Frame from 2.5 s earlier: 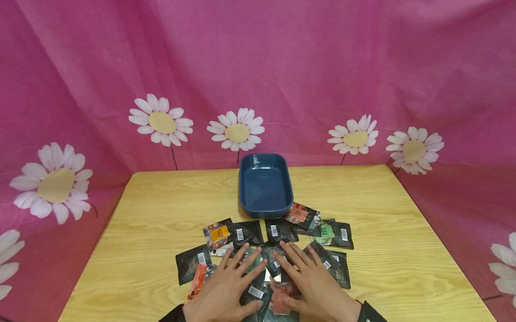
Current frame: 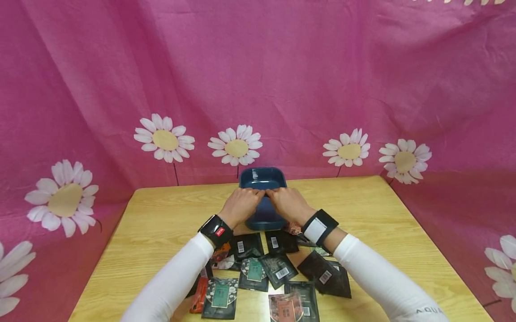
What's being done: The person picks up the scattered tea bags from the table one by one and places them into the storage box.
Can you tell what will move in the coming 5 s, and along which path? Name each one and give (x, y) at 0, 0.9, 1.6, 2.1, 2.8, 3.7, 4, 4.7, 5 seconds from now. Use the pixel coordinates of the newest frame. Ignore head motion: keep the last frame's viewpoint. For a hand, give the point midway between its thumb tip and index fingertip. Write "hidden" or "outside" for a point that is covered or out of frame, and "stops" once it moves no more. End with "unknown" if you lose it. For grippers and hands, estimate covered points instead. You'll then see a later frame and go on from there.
pink-label tea bag: (285, 309) (285, 309) (285, 309) (285, 309) (285, 309) (284, 305) (282, 305) (278, 281) (275, 245)
left hand: (263, 194) (263, 182) (264, 183) (268, 203) (286, 295) (287, 318) (286, 318) (277, 277) (271, 239)
right hand: (271, 195) (268, 182) (267, 183) (275, 198) (291, 292) (289, 315) (288, 310) (287, 276) (285, 241)

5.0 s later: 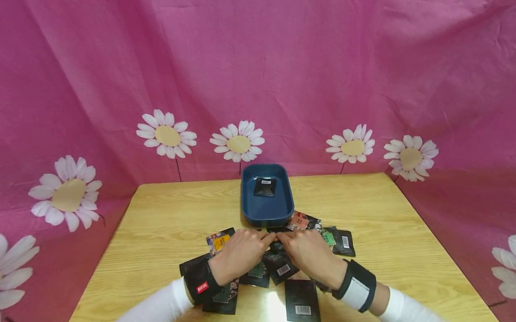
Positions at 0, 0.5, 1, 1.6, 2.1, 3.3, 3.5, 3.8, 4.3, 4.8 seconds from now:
pink-label tea bag: (276, 242) hidden hidden hidden (264, 182) stops
left hand: (272, 237) (268, 195) (266, 177) (264, 179) (265, 178) (231, 259) (224, 279) (225, 295) (228, 292) (222, 291)
right hand: (286, 239) (277, 196) (271, 175) (268, 178) (266, 180) (231, 256) (228, 277) (228, 296) (230, 293) (233, 290)

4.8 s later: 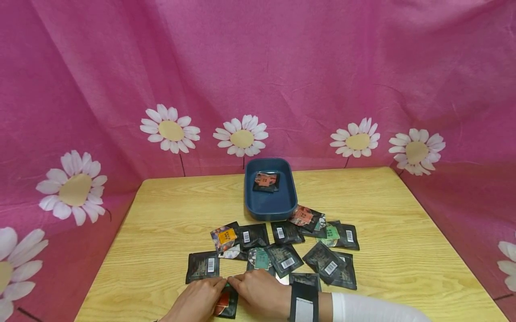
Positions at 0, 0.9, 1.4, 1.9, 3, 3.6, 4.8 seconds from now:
green-label floral tea bag: (227, 285) (250, 240) (265, 209) hidden (267, 174) stops
left hand: (227, 285) (249, 235) (263, 205) (271, 175) (268, 171) (271, 174) (227, 269)
right hand: (239, 284) (260, 233) (273, 204) (278, 174) (273, 175) (274, 174) (230, 272)

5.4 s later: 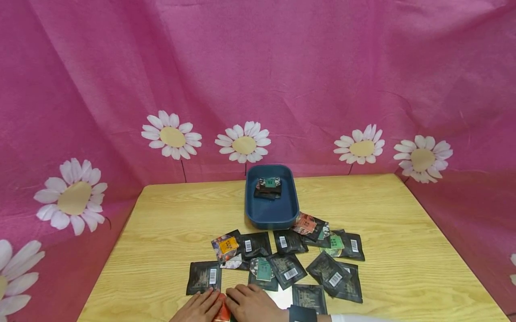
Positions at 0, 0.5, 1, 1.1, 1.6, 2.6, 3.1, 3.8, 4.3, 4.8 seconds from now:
red-orange tea bag: (223, 309) (227, 306) (235, 282) (240, 270) (264, 208) hidden hidden (270, 184) stops
left hand: (228, 311) (236, 305) (238, 279) (240, 265) (266, 206) (275, 169) (272, 176) (274, 178) (250, 202) (213, 256)
right hand: (229, 308) (236, 303) (246, 277) (250, 266) (272, 206) (279, 169) (277, 176) (276, 179) (259, 196) (217, 252)

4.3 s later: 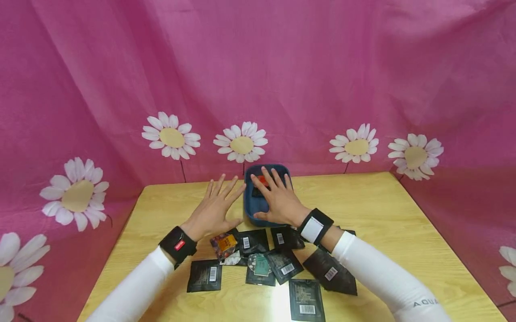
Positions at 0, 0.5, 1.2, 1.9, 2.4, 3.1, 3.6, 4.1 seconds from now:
black tea bag with barcode: (205, 276) (205, 276) (206, 280) (209, 286) (224, 248) (257, 195) hidden hidden
left hand: (248, 200) (212, 253) (212, 280) (212, 284) (224, 243) (258, 192) (270, 175) (269, 174)
right hand: (256, 194) (216, 249) (218, 279) (224, 278) (232, 244) (263, 192) (275, 174) (274, 172)

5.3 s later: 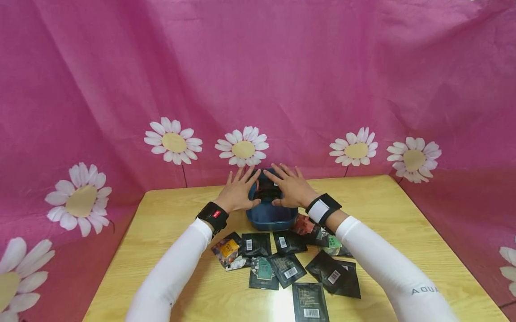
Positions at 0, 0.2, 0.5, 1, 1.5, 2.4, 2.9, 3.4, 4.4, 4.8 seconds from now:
green-label floral tea bag: (264, 273) (264, 273) (264, 273) (264, 273) (265, 276) (262, 277) (266, 266) (271, 219) hidden hidden
left hand: (264, 186) (260, 196) (259, 223) (265, 272) (267, 274) (261, 280) (262, 267) (266, 219) (269, 169) (268, 174)
right hand: (271, 186) (269, 195) (265, 220) (270, 270) (270, 275) (272, 279) (278, 265) (281, 217) (277, 171) (274, 175)

